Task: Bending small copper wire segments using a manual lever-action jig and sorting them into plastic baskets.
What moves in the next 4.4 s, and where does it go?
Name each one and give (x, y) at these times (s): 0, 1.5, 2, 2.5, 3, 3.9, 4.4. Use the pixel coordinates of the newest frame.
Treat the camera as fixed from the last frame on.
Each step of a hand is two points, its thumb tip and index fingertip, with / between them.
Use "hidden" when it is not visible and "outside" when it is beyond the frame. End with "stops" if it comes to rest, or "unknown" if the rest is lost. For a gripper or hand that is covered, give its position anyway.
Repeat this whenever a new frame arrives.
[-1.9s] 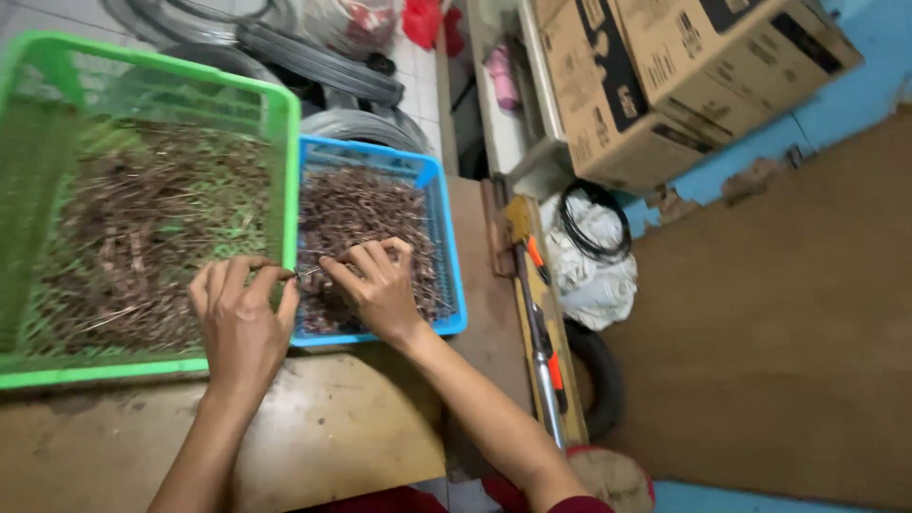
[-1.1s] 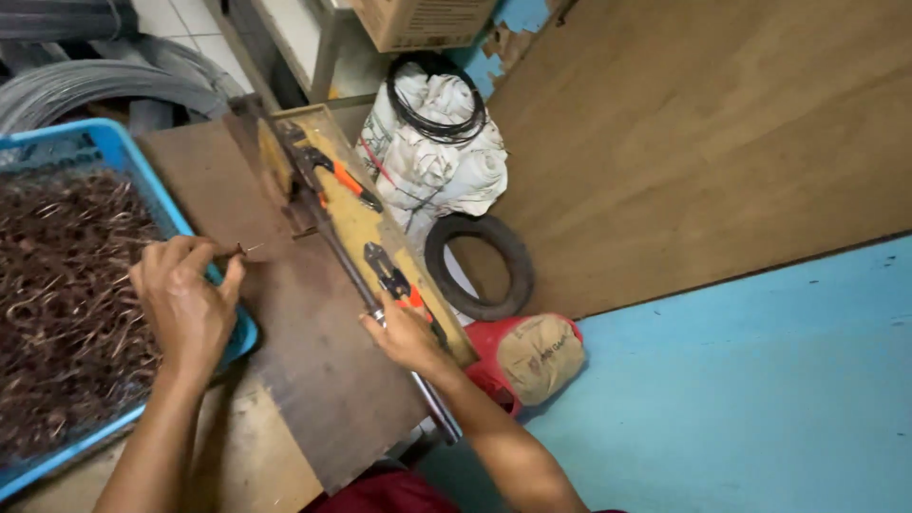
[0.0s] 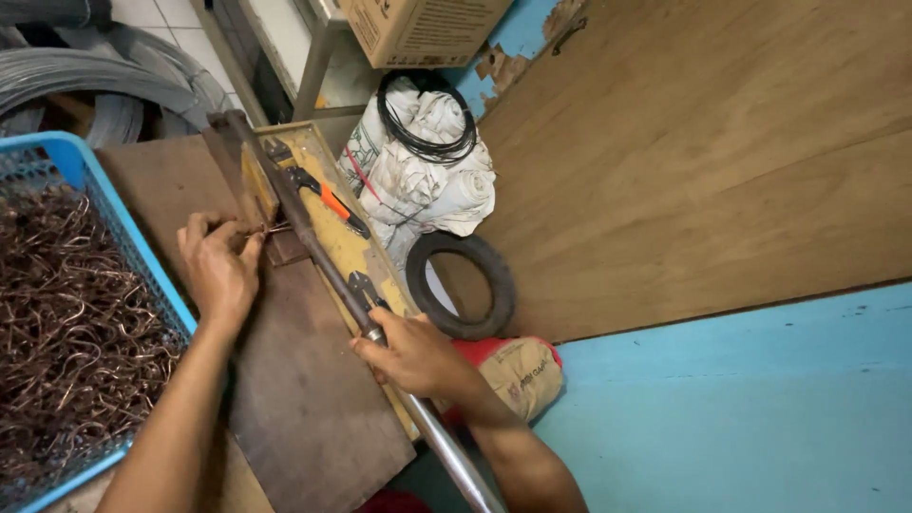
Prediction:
long metal jig lever: (352, 305) (341, 308) (340, 299) (335, 287) (328, 288) (338, 315) (349, 307)
short copper wire segment: (269, 231) (265, 215) (267, 217) (268, 209) (262, 215) (268, 232) (266, 246)
left hand: (258, 242)/(249, 235) (252, 223)/(248, 213) (254, 221)/(253, 213) (260, 212)/(257, 206) (253, 223)/(252, 203) (262, 240)/(258, 237) (264, 251)/(257, 251)
right hand: (355, 351)/(370, 354) (347, 351)/(339, 342) (340, 322)/(357, 349) (361, 339)/(353, 314) (343, 337)/(357, 336) (339, 338)/(354, 366) (358, 334)/(368, 361)

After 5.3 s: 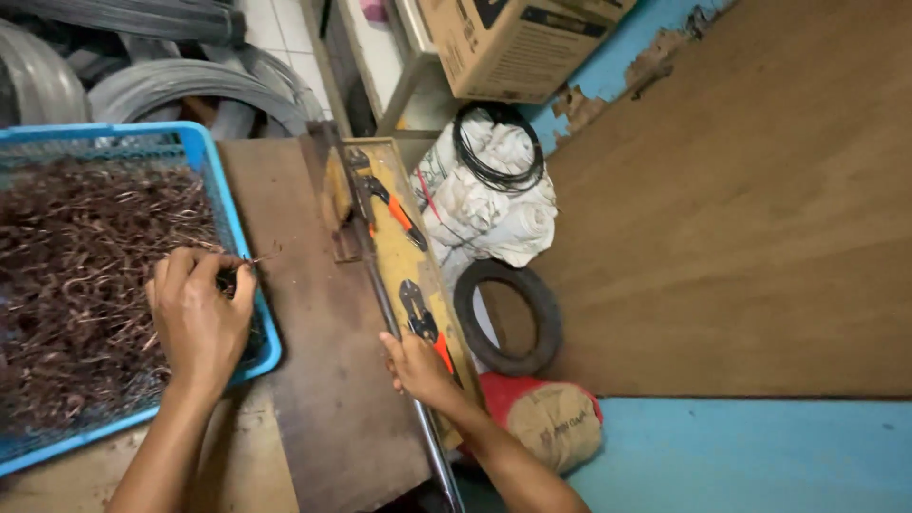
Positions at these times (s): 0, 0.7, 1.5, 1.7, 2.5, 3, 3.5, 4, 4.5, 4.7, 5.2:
long metal jig lever: (388, 312) (379, 331) (326, 337) (326, 337) (326, 337) (326, 337) (326, 337) (326, 337) (393, 294) (403, 308) (402, 306)
short copper wire segment: hidden hidden hidden hidden hidden outside outside outside (271, 280) (318, 261) (332, 246)
left hand: (244, 272)/(236, 268) (96, 349)/(61, 334) outside outside outside outside outside outside (253, 295)/(248, 288) (307, 271)/(301, 265) (322, 254)/(313, 252)
right hand: (385, 341)/(390, 354) (380, 346)/(384, 364) (58, 389)/(63, 336) outside outside outside outside outside (398, 360)/(431, 327) (403, 347)/(400, 342) (393, 331)/(396, 345)

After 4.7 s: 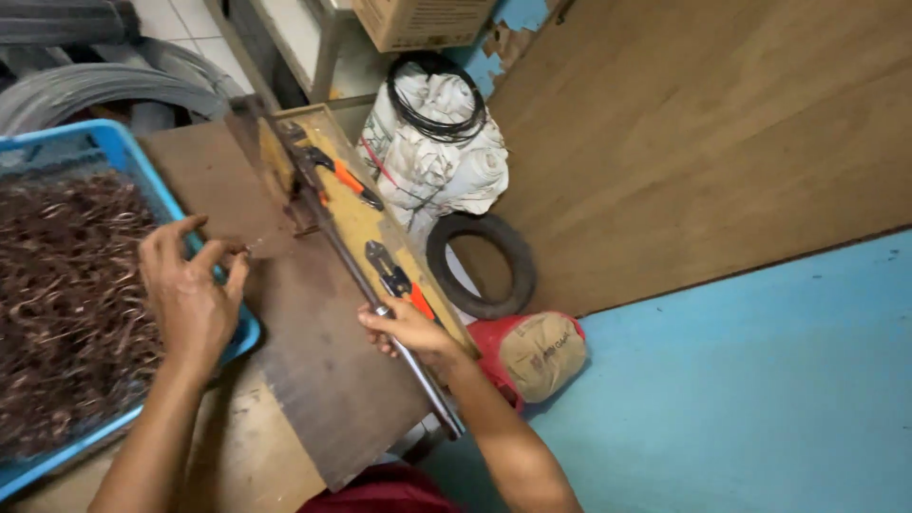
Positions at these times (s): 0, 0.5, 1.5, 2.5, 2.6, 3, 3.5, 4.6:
long metal jig lever: (358, 279) (356, 277) (362, 259) (354, 278) (351, 275) (344, 269) (339, 265) (343, 258)
short copper wire segment: (251, 247) (266, 230) (278, 217) (274, 203) (274, 203) (272, 201) (274, 191) (282, 189)
left hand: (241, 259)/(233, 254) (258, 241)/(248, 240) (264, 224)/(258, 222) (266, 203)/(258, 205) (267, 207)/(258, 203) (264, 203)/(259, 202) (263, 194)/(259, 188) (276, 195)/(267, 196)
right hand: (366, 318)/(363, 314) (352, 304)/(359, 317) (354, 290)/(379, 310) (358, 309)/(375, 335) (357, 308)/(375, 333) (356, 306)/(367, 322) (351, 304)/(368, 318) (356, 297)/(375, 313)

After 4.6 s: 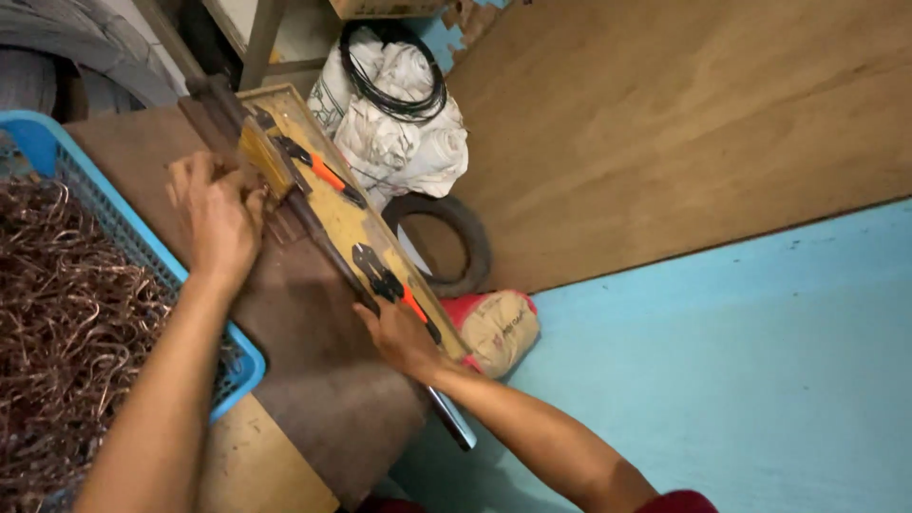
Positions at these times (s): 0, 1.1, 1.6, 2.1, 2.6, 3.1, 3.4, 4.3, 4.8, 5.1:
long metal jig lever: (341, 266) (362, 304) (362, 318) (363, 330) (373, 337) (338, 340) stops
short copper wire segment: (268, 190) (271, 256) (202, 299) hidden hidden hidden hidden hidden hidden hidden
left hand: (261, 196)/(251, 198) (259, 263)/(249, 268) (188, 326)/(178, 326) (101, 414)/(35, 416) outside outside outside outside outside outside
right hand: (357, 308)/(374, 322) (369, 330)/(391, 358) (365, 347)/(372, 357) (364, 354)/(370, 367) (368, 361)/(383, 320) (258, 432)/(273, 374) outside/(13, 498) outside outside outside

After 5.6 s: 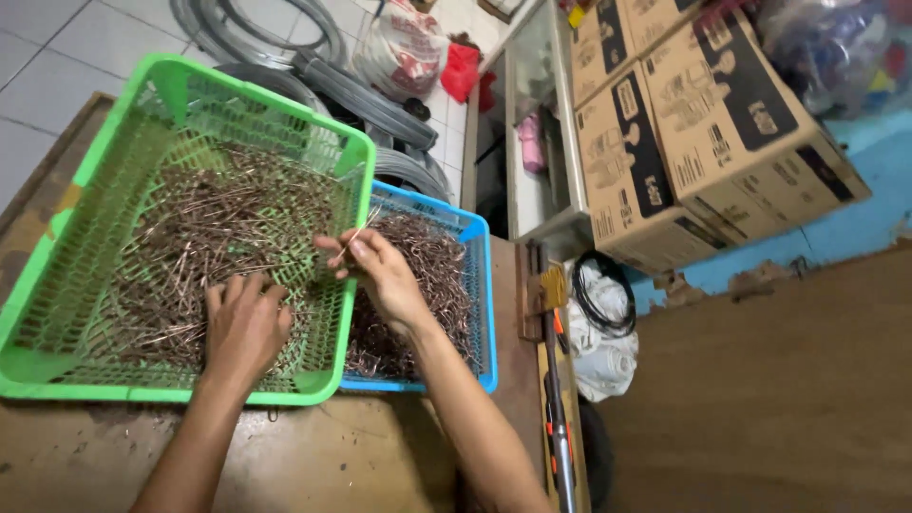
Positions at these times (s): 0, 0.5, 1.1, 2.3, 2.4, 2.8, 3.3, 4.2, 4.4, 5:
long metal jig lever: (553, 373) (553, 373) (553, 373) (604, 378) (606, 380) (604, 376) (581, 376) (576, 376) (577, 379) (568, 374)
small bunch of copper wire segments: (356, 232) (418, 340) (510, 373) (545, 317) (548, 316) (547, 308) (545, 298) stops
left hand: (286, 310)/(282, 297) (371, 351)/(375, 325) (494, 390)/(501, 377) (533, 312)/(526, 307) (539, 313)/(530, 307) (541, 304)/(534, 298) (541, 289)/(535, 282) (541, 293)/(536, 288) stops
right hand: (355, 242)/(342, 233) (413, 350)/(405, 341) (488, 379)/(486, 374) (612, 404)/(601, 400) (614, 406)/(601, 399) (610, 412)/(600, 406) (583, 411)/(575, 411) (581, 403)/(568, 404) (579, 405)/(567, 409) (566, 408)/(573, 410)

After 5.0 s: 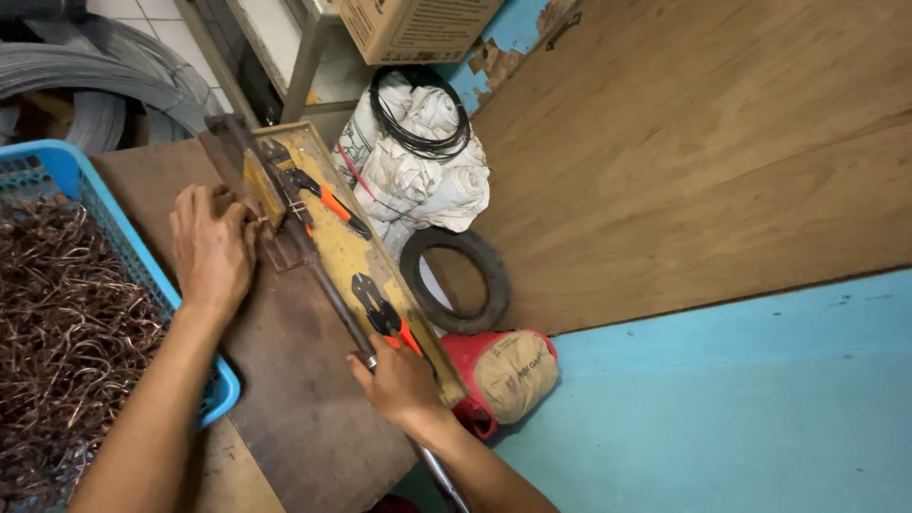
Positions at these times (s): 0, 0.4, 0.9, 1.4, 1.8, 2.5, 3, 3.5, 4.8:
long metal jig lever: (343, 312) (337, 302) (338, 297) (338, 295) (344, 319) (356, 339) (369, 329) (355, 305) (355, 305)
small bunch of copper wire segments: (275, 215) (271, 217) (270, 214) (267, 219) (265, 234) (147, 349) hidden hidden hidden
left hand: (251, 220)/(243, 217) (252, 215)/(244, 212) (251, 221)/(246, 222) (254, 221)/(246, 221) (250, 233)/(249, 220) (127, 379)/(108, 371) (45, 443)/(25, 443) (52, 441)/(28, 440) outside
right hand: (353, 359)/(375, 346) (353, 354)/(369, 351) (349, 345)/(371, 349) (352, 346)/(368, 349) (349, 373)/(366, 368) (355, 387)/(371, 381) (366, 377)/(390, 356) (179, 422)/(183, 375) (60, 383)/(38, 344)

